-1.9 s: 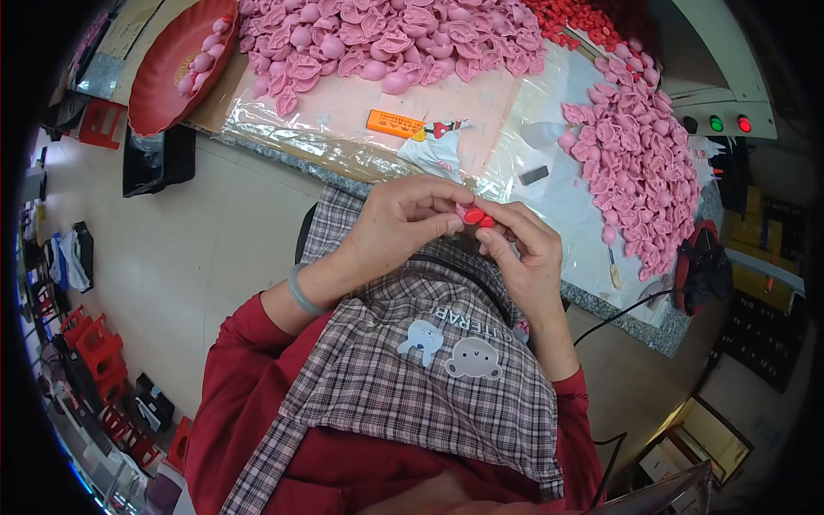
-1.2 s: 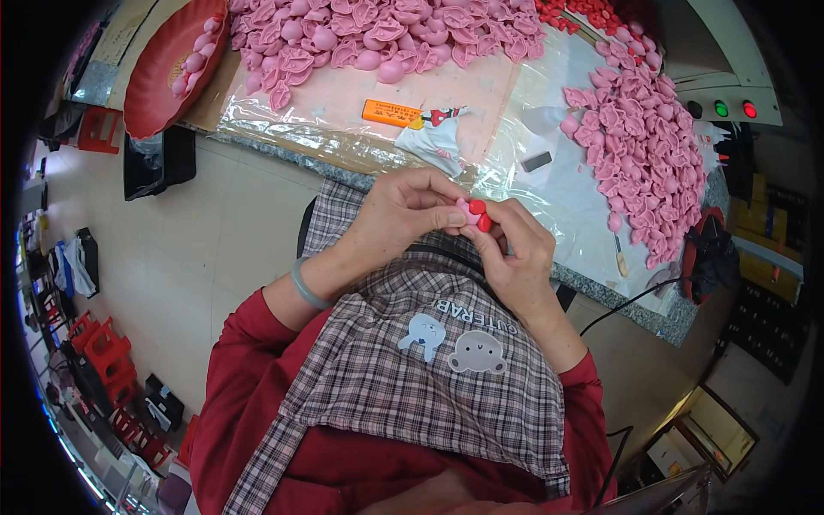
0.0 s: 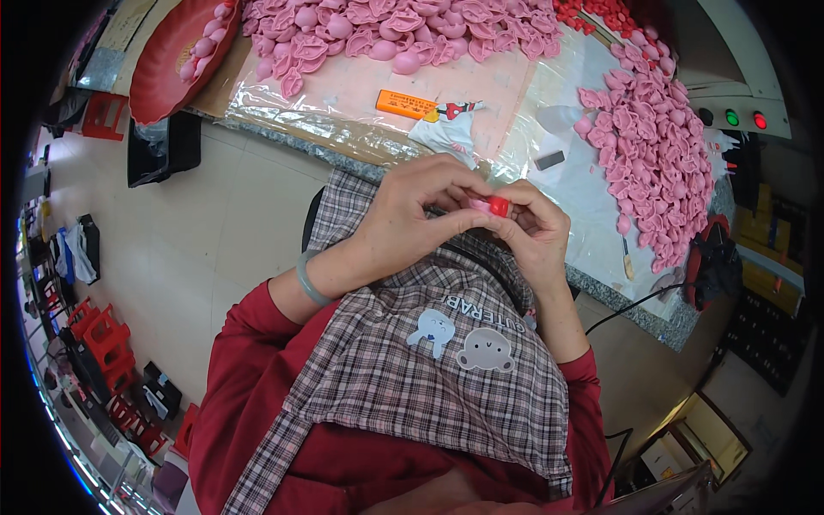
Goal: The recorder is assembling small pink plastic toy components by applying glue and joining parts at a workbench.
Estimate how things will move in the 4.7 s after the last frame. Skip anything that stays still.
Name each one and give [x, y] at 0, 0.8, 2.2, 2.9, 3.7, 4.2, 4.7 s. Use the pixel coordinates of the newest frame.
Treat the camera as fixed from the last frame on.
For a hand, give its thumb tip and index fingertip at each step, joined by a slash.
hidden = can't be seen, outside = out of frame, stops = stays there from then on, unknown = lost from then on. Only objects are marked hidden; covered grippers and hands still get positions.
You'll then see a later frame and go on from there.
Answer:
pink toy shell half with red feet: [491, 206] [485, 195] [474, 196] [476, 212] [476, 205] [478, 192] [467, 180]
left hand: [479, 212]/[482, 188] [471, 197]/[476, 184] [472, 208]/[477, 189] [472, 222]/[477, 199] [468, 224]/[487, 173] [470, 216]/[488, 162] [449, 192]/[476, 149]
right hand: [487, 219]/[490, 193] [483, 208]/[494, 185] [484, 208]/[493, 187] [483, 222]/[493, 202] [477, 221]/[488, 209] [478, 211]/[493, 199] [556, 131]/[584, 110]

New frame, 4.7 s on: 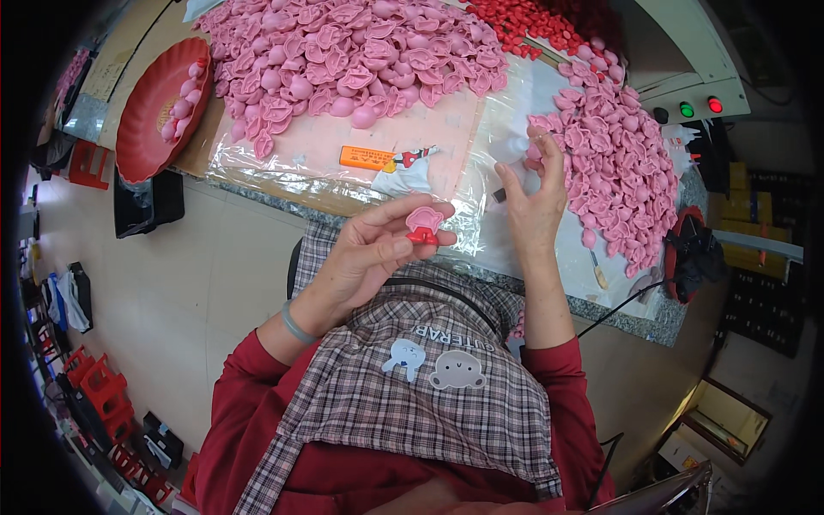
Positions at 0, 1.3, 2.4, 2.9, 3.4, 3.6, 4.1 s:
pink toy shell half with red feet: [424, 224] [447, 242] stops
translucent glue bottle: [510, 149] [528, 251] [515, 253] [506, 257] [515, 251] stops
left hand: [408, 237]/[430, 194] [429, 249]/[454, 215] [433, 252]/[455, 217] unknown
right hand: [508, 163]/[532, 137] [538, 257]/[562, 205] [513, 260]/[542, 212] [500, 264]/[531, 220] [517, 256]/[543, 210] [516, 255]/[540, 210] [505, 258]/[533, 212]

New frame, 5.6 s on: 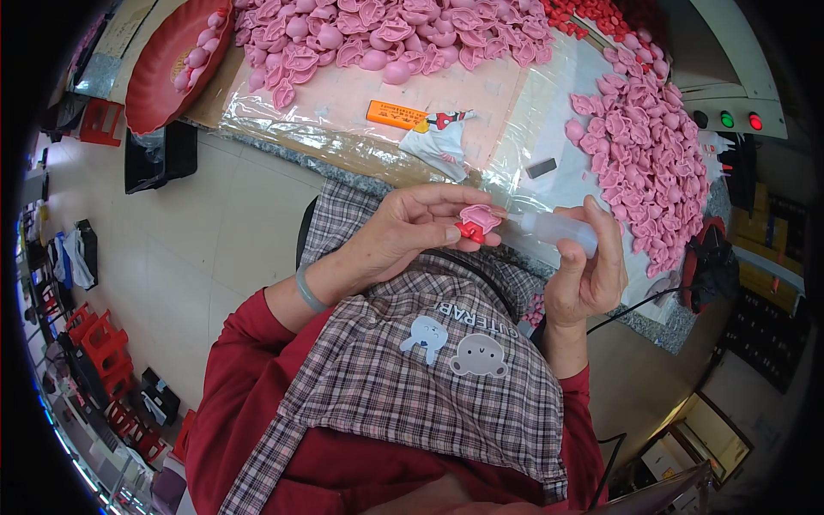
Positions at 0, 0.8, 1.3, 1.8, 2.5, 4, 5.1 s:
pink toy shell half with red feet: [476, 223] [472, 210] [469, 207] [469, 203] stops
left hand: [463, 226]/[489, 196] [460, 221]/[482, 186] [458, 219]/[477, 181] unknown
right hand: [560, 236]/[591, 198] [552, 243]/[585, 209] [556, 240]/[589, 207] [552, 238]/[586, 206] [576, 239]/[601, 198] [563, 228]/[588, 192] [572, 234]/[589, 191]

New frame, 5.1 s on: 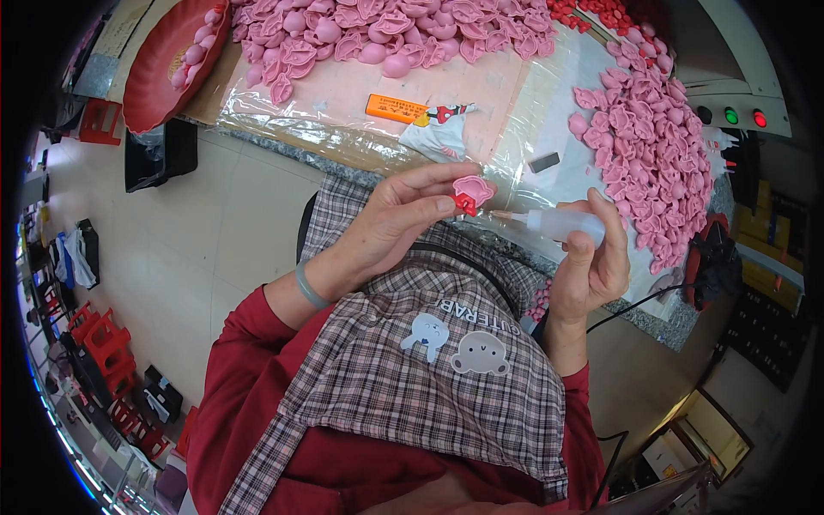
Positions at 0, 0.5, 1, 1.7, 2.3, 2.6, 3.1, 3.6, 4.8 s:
pink toy shell half with red feet: [471, 194] [474, 197] [473, 197] [463, 180] [462, 181] [463, 184] [459, 191] [458, 192] [457, 216]
left hand: [454, 202]/[473, 167] [458, 206]/[479, 172] [456, 204]/[478, 171] [442, 186]/[466, 151] [438, 185]/[465, 153] [440, 186]/[464, 153] [433, 178]/[466, 161] [434, 176]/[473, 170] [440, 187]/[478, 210]
right hand: [576, 230]/[594, 186] [559, 226]/[582, 187] [587, 227]/[601, 185] [574, 219]/[580, 187] [580, 216]/[582, 183] [578, 215]/[582, 184] [590, 220]/[589, 185] [579, 221]/[584, 186] [579, 215]/[582, 179]

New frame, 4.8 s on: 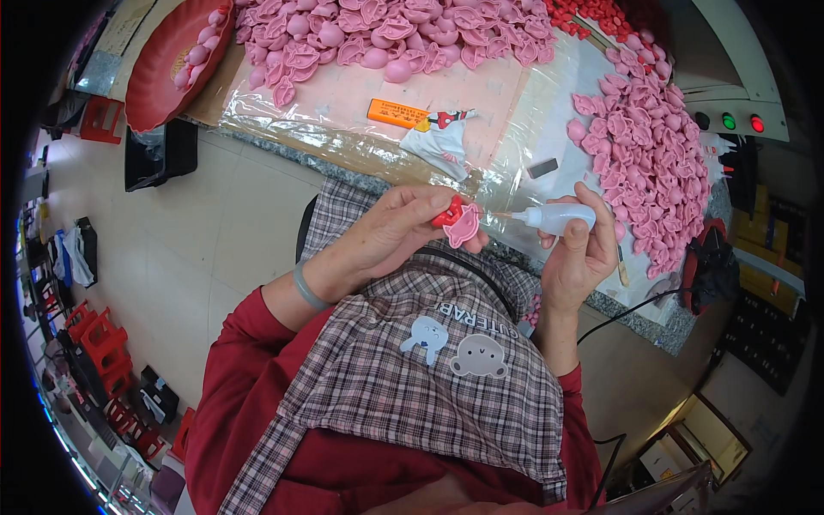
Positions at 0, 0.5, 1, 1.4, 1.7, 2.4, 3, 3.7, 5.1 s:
pink toy shell half with red feet: [457, 220] [461, 222] [443, 203] [426, 190] [448, 222] [445, 216] [467, 224] [481, 233] [484, 243]
translucent glue bottle: [561, 218] [562, 213] [548, 125] stops
rounded pink toy shell half: hidden hidden hidden hidden hidden [621, 231] [567, 220] [505, 236] [497, 240]
left hand: [441, 192]/[478, 214] [446, 190]/[481, 216] [424, 177]/[476, 192] [398, 161]/[449, 175] [421, 198]/[469, 207] [413, 194]/[462, 205] [453, 207]/[482, 201] [470, 226]/[491, 204] [469, 251]/[490, 216]
right hand: [577, 220]/[580, 184] [579, 214]/[581, 180] [540, 134]/[556, 109] [559, 176]/[568, 154] [495, 202]/[494, 190] [621, 234]/[633, 234] [564, 228]/[580, 213] [497, 256]/[515, 226] [499, 259]/[506, 229]

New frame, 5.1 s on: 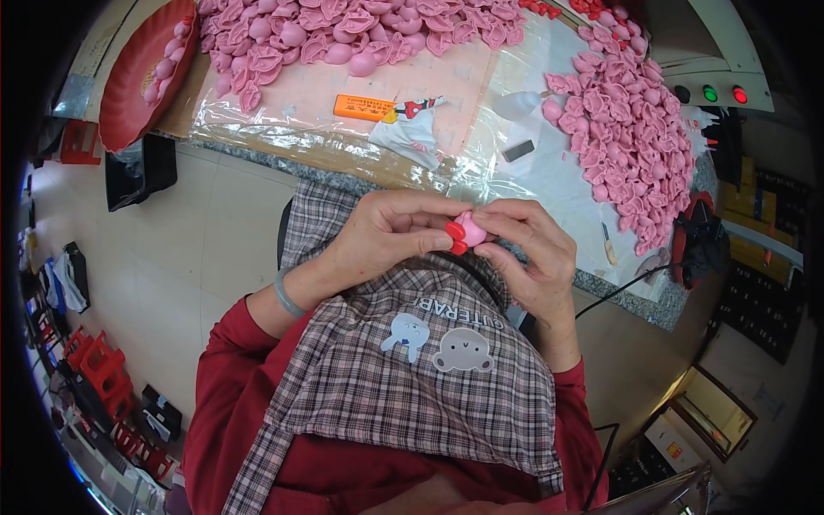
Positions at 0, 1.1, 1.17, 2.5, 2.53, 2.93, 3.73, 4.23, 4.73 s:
pink toy shell half with red feet: [461, 232] [460, 244] [460, 244] [451, 231] [450, 231] [449, 223] [446, 233] [447, 241] [442, 244]
rounded pink toy shell half: [474, 228] [470, 241] [470, 242] [461, 236] [460, 236] [458, 230] [455, 240] [454, 249] [450, 252]
left hand: [446, 242]/[465, 204] [448, 248]/[466, 222] [448, 249]/[466, 224] [438, 238]/[448, 222] [438, 237]/[448, 221] [439, 234]/[448, 212] [439, 251]/[444, 226] [438, 253]/[447, 233] [438, 258]/[442, 240]
right hand: [477, 247]/[482, 216] [474, 257]/[481, 234] [473, 258]/[481, 237] [464, 247]/[460, 218] [464, 248]/[459, 218] [460, 241]/[459, 211] [456, 250]/[452, 227] [455, 260]/[452, 237] [452, 262]/[447, 241]

